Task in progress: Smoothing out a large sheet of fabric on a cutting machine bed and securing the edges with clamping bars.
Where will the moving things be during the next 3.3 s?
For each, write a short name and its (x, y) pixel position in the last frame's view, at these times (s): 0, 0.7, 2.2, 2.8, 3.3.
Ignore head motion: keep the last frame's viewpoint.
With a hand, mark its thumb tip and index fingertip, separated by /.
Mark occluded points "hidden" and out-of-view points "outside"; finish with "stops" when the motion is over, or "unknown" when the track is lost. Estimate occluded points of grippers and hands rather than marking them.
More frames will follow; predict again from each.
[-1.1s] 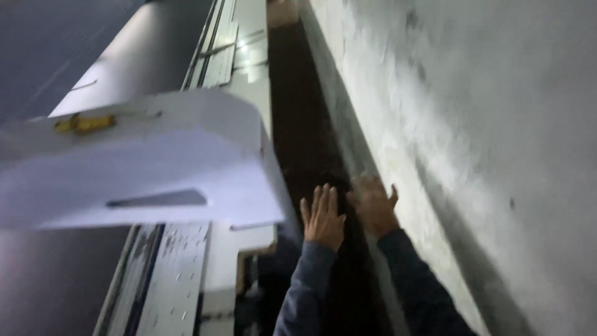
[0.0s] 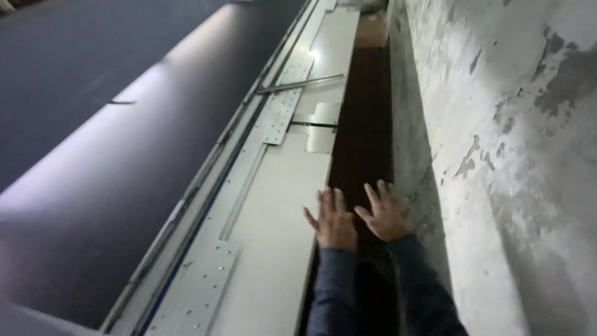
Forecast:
left hand: (347, 222)/(335, 195) (337, 329)/(324, 295) (319, 96)/(311, 84) (309, 68)/(302, 56) (298, 54)/(290, 43)
right hand: (354, 213)/(365, 188) (368, 322)/(372, 282) (333, 92)/(340, 84) (320, 58)/(324, 52) (302, 48)/(305, 41)

